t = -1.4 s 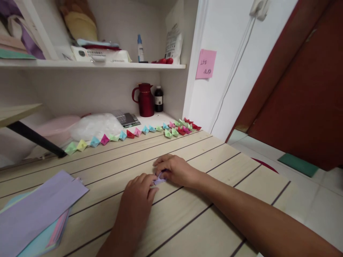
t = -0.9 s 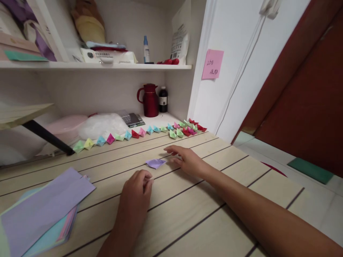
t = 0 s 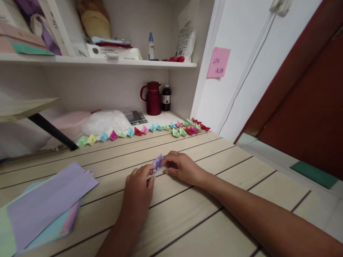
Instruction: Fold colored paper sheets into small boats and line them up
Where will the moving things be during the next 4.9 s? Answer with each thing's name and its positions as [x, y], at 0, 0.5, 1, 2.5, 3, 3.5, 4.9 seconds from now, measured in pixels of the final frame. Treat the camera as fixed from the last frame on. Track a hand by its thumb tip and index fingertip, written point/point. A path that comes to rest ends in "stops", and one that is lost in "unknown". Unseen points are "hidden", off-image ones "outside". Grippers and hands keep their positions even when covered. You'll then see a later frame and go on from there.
small purple paper boat: [158, 163] [156, 167] [156, 168] [155, 163] [162, 141] [162, 142] [168, 134]
left hand: [151, 177]/[156, 169] [156, 177]/[157, 175] [154, 178]/[156, 179] [145, 174]/[150, 174] [146, 173]/[151, 173] stops
right hand: [166, 171]/[162, 166] [163, 172]/[161, 173] [164, 172]/[162, 172] [161, 169]/[161, 169] [169, 142]/[168, 144] [176, 140]/[171, 136] [171, 136]/[172, 138]

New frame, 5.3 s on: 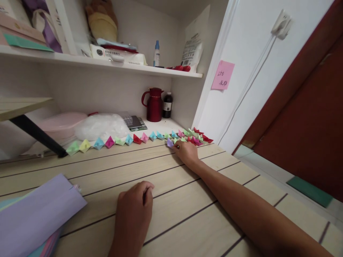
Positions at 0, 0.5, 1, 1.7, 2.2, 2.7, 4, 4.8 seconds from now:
purple paper sheet: [39, 214] [39, 214] [39, 214] [39, 214] [39, 214] [27, 222] [143, 183] [143, 217]
left hand: [148, 190]/[153, 191] [149, 189]/[154, 191] [149, 191]/[154, 193] [140, 189]/[147, 188] [28, 209]/[43, 189] outside/[42, 214] [139, 191]/[141, 181] [138, 195]/[159, 200]
right hand: [173, 147]/[175, 148] [174, 142]/[176, 145] [180, 148]/[177, 144] [163, 176]/[157, 172] [163, 207]/[154, 201] [162, 207]/[154, 201] [190, 171]/[167, 164] [172, 225]/[151, 203]

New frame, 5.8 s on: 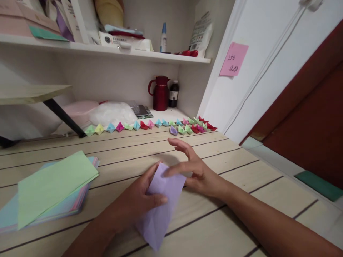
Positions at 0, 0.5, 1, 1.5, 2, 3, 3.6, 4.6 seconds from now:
purple paper sheet: [162, 203] [158, 179] [160, 175] [161, 173] [162, 174] [152, 170] [177, 179] [166, 171]
left hand: [168, 194]/[161, 163] [144, 179]/[158, 175] [149, 187]/[166, 187] [149, 186]/[167, 182] [155, 187]/[167, 185] [149, 166]/[148, 167] [157, 179]/[164, 174] [156, 185]/[161, 174]
right hand: [174, 179]/[168, 172] [174, 177]/[169, 182] [166, 171]/[169, 167] [167, 167]/[170, 154] [166, 169]/[171, 165] [168, 177]/[161, 149] [171, 172]/[166, 164] [179, 169]/[169, 170]

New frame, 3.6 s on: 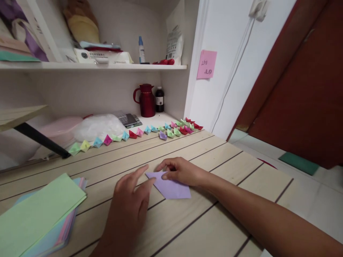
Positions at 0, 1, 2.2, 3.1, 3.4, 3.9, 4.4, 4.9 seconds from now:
purple paper sheet: [169, 186] [158, 180] [153, 179] [154, 177] [152, 180] [152, 171] [145, 163] [139, 172]
left hand: [148, 191]/[156, 183] [150, 196]/[154, 183] [150, 200]/[153, 184] [148, 200]/[158, 187] [151, 199]/[158, 188] [147, 195]/[153, 180] [139, 178]/[135, 176] [138, 178]/[140, 180]
right hand: [163, 179]/[158, 173] [171, 175]/[160, 178] [163, 183]/[159, 181] [162, 160]/[163, 162] unknown

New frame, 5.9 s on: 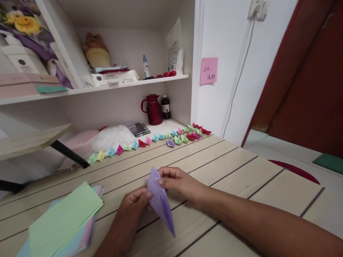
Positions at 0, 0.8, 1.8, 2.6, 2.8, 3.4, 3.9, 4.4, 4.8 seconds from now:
purple paper sheet: [160, 198] [163, 192] [164, 193] [163, 197] [162, 194] [163, 193] [161, 192] stops
left hand: [153, 191]/[149, 208] [149, 191]/[146, 176] [154, 200]/[156, 191] [147, 198]/[147, 190] [148, 196]/[153, 191] [148, 201]/[158, 194] [148, 199]/[154, 193] [147, 200]/[151, 185] [147, 201]/[152, 189]
right hand: [156, 183]/[158, 184] [166, 186]/[167, 181] [165, 189]/[162, 183] [165, 195]/[164, 190] [164, 193]/[164, 188] [165, 185]/[161, 176] [160, 192]/[154, 183] [165, 193]/[155, 181] [166, 175]/[171, 182]

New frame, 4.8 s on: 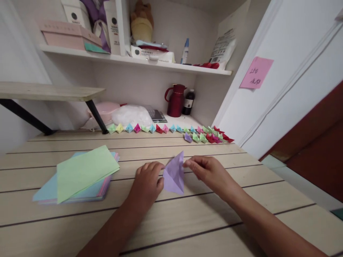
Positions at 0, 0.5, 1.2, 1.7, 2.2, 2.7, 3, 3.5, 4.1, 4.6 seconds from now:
purple paper sheet: [174, 176] [172, 172] [173, 171] [177, 175] [170, 177] [174, 174] [176, 161] [161, 165] [161, 158] [164, 169]
left hand: [159, 179]/[165, 171] [159, 180]/[165, 173] [158, 179]/[165, 170] [163, 178]/[165, 167] [166, 170]/[165, 171] [164, 169]/[164, 167] [163, 160]/[173, 175] [158, 157]/[161, 151] [158, 155]/[167, 152] [172, 168]/[166, 160]
right hand: [187, 161]/[189, 170] [173, 163]/[179, 176] [182, 155]/[181, 161] [174, 165]/[178, 160] [175, 165]/[176, 156] [177, 161]/[178, 158] [181, 162]/[181, 161] [171, 178]/[168, 170] [173, 164]/[175, 167] [170, 172]/[171, 161]

